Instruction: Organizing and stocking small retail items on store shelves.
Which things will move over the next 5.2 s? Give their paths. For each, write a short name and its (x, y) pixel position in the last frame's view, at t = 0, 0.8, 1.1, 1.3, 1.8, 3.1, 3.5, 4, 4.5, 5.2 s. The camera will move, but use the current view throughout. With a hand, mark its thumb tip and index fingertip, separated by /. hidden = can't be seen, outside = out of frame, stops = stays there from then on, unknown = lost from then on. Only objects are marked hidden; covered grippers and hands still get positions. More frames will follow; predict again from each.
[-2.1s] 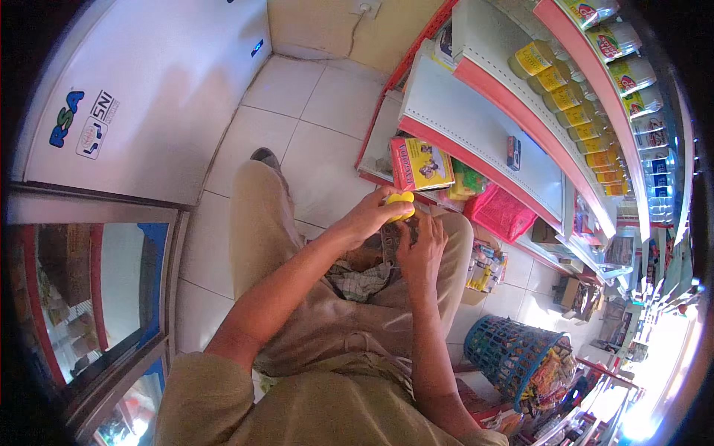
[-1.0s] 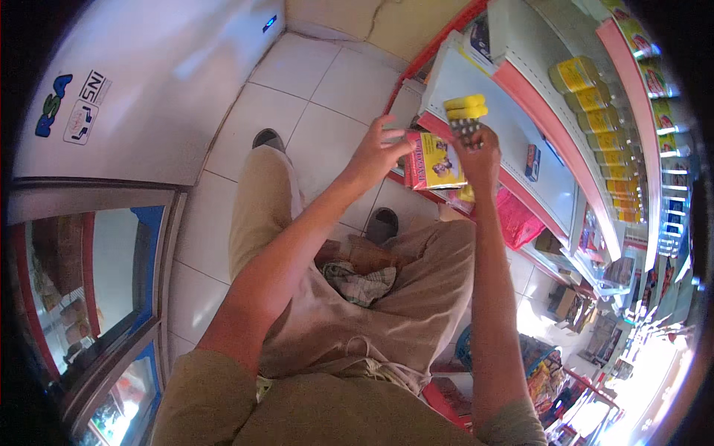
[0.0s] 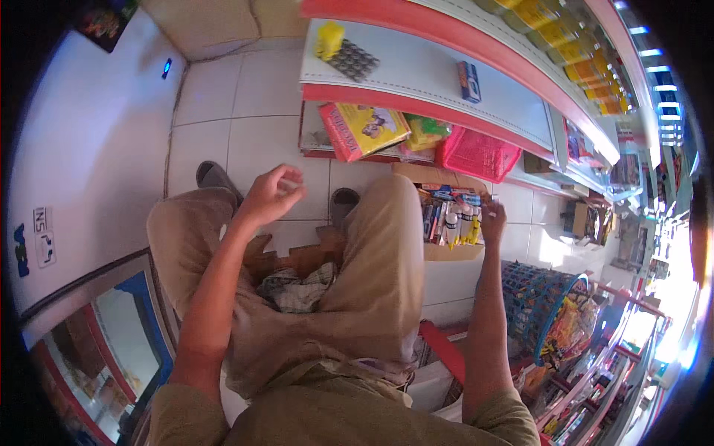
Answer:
dark plastic tray with yellow glue sticks: (349, 58) (349, 58) (349, 58) (349, 58) (349, 58) (349, 58) (349, 58) (339, 97) (298, 219) (295, 226)
checked cleaning cloth: (298, 289) (310, 287) (287, 249) (311, 252) (313, 312) (296, 289) (297, 275) (299, 285) stops
yellow glue stick: (474, 229) (475, 226) (430, 220) (337, 239) hidden (316, 264) (377, 76) (371, 108) (342, 246) (315, 215)
left hand: (303, 190)/(298, 175) (310, 288)/(290, 272) (271, 242)/(275, 236) (296, 252)/(308, 242) (312, 309)/(319, 274) (294, 247)/(289, 230) (319, 296)/(317, 278) (285, 194)/(293, 186) (276, 204)/(288, 186) (315, 242)/(297, 199)
right hand: (482, 206)/(487, 205) (480, 226)/(487, 225) (453, 241)/(452, 239) (359, 272)/(372, 264) (350, 296)/(351, 284) (320, 278)/(323, 257) (344, 109)/(376, 75) (345, 126)/(368, 107) (324, 265)/(341, 233) (326, 225)/(330, 210)

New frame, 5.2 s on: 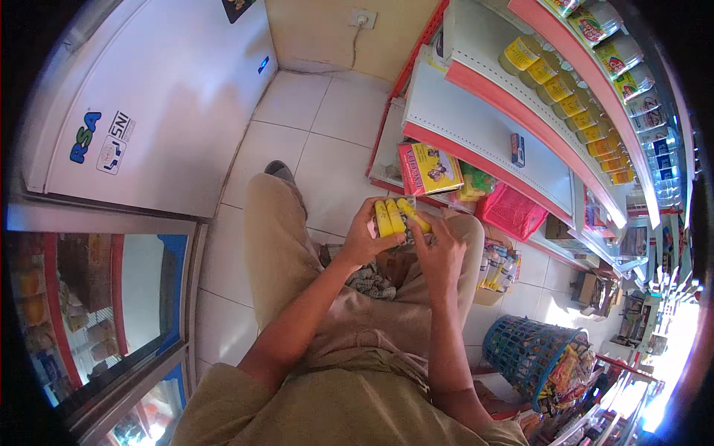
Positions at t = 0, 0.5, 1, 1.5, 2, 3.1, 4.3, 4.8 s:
dark plastic tray with yellow glue sticks: (395, 220) (392, 221) (394, 225) (403, 206) (443, 110) stops
checked cleaning cloth: (370, 280) (370, 280) (370, 280) (370, 280) (370, 280) (370, 280) (371, 233) (370, 219)
yellow glue stick: (413, 215) (403, 213) (400, 205) (405, 181) hidden hidden hidden hidden
yellow glue stick: hidden hidden hidden hidden hidden (484, 275) (416, 241) (386, 249)
left hand: (403, 237)/(392, 203) (401, 236)/(390, 204) (398, 224)/(389, 203) (387, 198)/(381, 185) (388, 202)/(388, 188) (376, 235)/(380, 228) (329, 216)/(342, 209) (377, 246)/(384, 224)
right hand: (420, 224)/(425, 214) (409, 228)/(407, 209) (408, 235)/(421, 216) (396, 224)/(411, 211) (433, 125)/(450, 123) (487, 281)/(486, 287) (411, 258)/(420, 246) (385, 258)/(392, 244)

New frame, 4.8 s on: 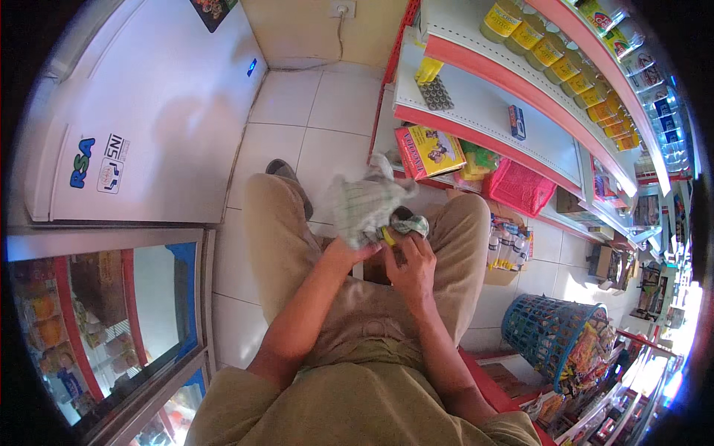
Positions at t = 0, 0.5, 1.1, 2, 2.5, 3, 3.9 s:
dark plastic tray with yellow glue sticks: (434, 89) (434, 89) (434, 89) (434, 89) (440, 96) (403, 184) (402, 213)
checked cleaning cloth: (370, 207) (382, 218) (395, 255) (381, 262) stops
yellow glue stick: (388, 236) (415, 226) (444, 213) (429, 144) (457, 109) (424, 210) (419, 185)
left hand: (381, 235)/(386, 211) (391, 218)/(398, 207) (382, 265)/(382, 247) (398, 158)/(398, 161) (395, 156)/(394, 158) (390, 152)/(396, 150) (406, 181)/(407, 176)
right hand: (388, 246)/(394, 231) (394, 246)/(405, 233) (464, 219)/(455, 216) (435, 142)/(433, 138) (434, 114)/(456, 107) (405, 213)/(424, 192) (422, 198)/(427, 182)

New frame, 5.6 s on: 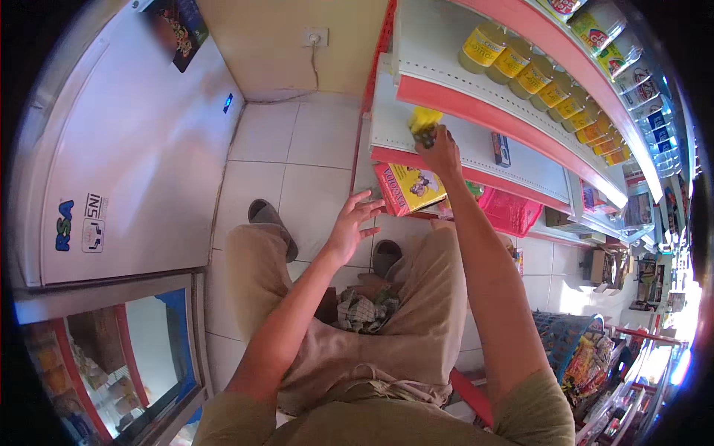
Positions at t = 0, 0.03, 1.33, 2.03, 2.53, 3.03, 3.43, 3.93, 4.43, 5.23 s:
checked cleaning cloth: (365, 310) (365, 310) (365, 310) (389, 252) (385, 261) (365, 304) (370, 255) (358, 256) (362, 292) (362, 292)
pink glue stick with white cap: hidden hidden (490, 258) (420, 239) (402, 245) (385, 250) (380, 242) (401, 254) (408, 245) (380, 243)
left hand: (365, 206)/(370, 193) (368, 206)/(373, 193) (364, 258)/(363, 252) (369, 254)/(379, 241) (380, 250)/(387, 241) (389, 255)/(395, 266) (375, 234)/(379, 232) (365, 237)/(369, 233) (390, 250)/(393, 246) (382, 252)/(382, 252)
right hand: (417, 145)/(434, 132) (418, 144)/(434, 131) (491, 258)/(495, 258) (424, 270)/(427, 266) (380, 283)/(384, 281) (382, 273)/(386, 245) (382, 270)/(391, 248) (402, 263)/(401, 249) (409, 248)/(410, 240) (417, 147)/(434, 134)

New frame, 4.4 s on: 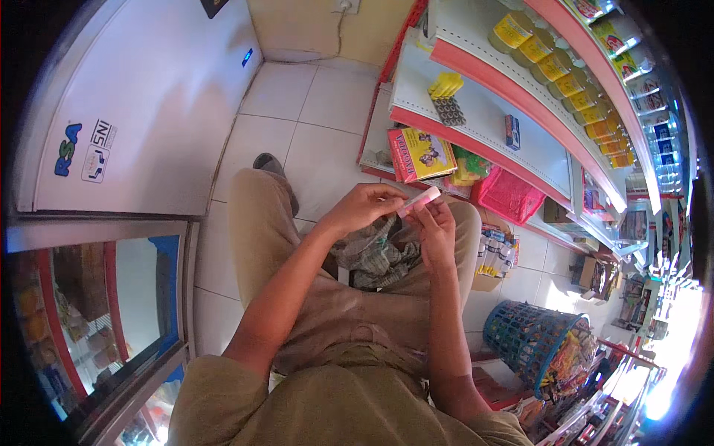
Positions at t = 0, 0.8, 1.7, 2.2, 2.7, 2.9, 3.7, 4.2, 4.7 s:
dark plastic tray with yellow glue sticks: (447, 106) (442, 102) (443, 104) (443, 104) (443, 104) (443, 104) (443, 104) (433, 120) (401, 161)
checked cleaning cloth: (375, 252) (375, 252) (352, 215) (339, 197) (409, 311) (408, 332) (384, 295) stops
pink glue stick with white cap: (418, 202) (386, 202) (288, 116) (288, 122) (315, 154) (321, 147) (381, 144) (393, 141) (400, 157)
left hand: (401, 203)/(403, 201) (388, 211)/(387, 212) (277, 130)/(282, 125) (288, 126)/(291, 124) (304, 160)/(323, 161) (315, 152)/(328, 152) (375, 156)/(383, 149) (391, 153)/(396, 146) (396, 164)/(400, 152)
right hand: (419, 204)/(420, 198) (433, 117)/(451, 107) (355, 225)/(361, 222) (362, 185)/(362, 175) (556, 379)/(539, 375) (487, 349)/(486, 333) (449, 119)/(470, 108) (427, 136)/(451, 131) (393, 181)/(410, 156)

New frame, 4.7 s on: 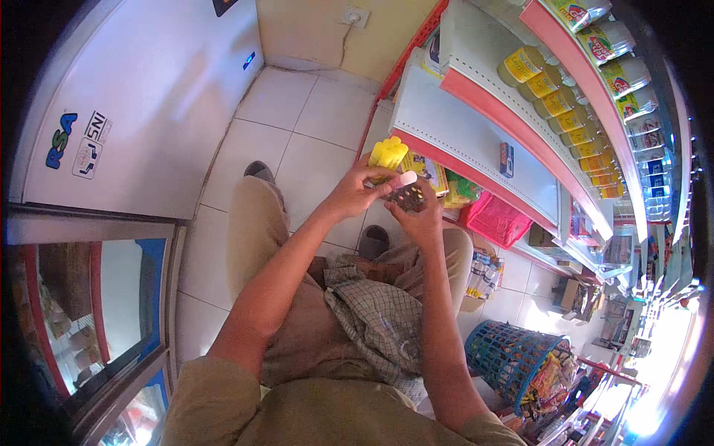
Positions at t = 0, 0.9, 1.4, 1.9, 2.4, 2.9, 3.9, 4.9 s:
dark plastic tray with yellow glue sticks: (402, 187) (393, 180) (397, 183) (389, 180) (391, 179) (404, 187) (476, 146) (451, 138)
pink glue stick with white cap: (399, 182) (416, 187) (427, 186) (413, 184) (414, 185) (422, 193) (484, 155) (453, 140)
left hand: (395, 189)/(400, 177) (399, 209)/(407, 171) (396, 200)/(407, 169) (392, 198)/(402, 168) (392, 200)/(403, 165) (399, 201)/(413, 172) (391, 203)/(400, 174) (368, 246)/(367, 239)
right hand: (390, 205)/(408, 181) (413, 183)/(418, 184) (422, 181)/(423, 175) (408, 179)/(407, 179) (405, 185)/(411, 178) (402, 210)/(417, 177) (467, 168)/(482, 144) (462, 256)/(471, 252)

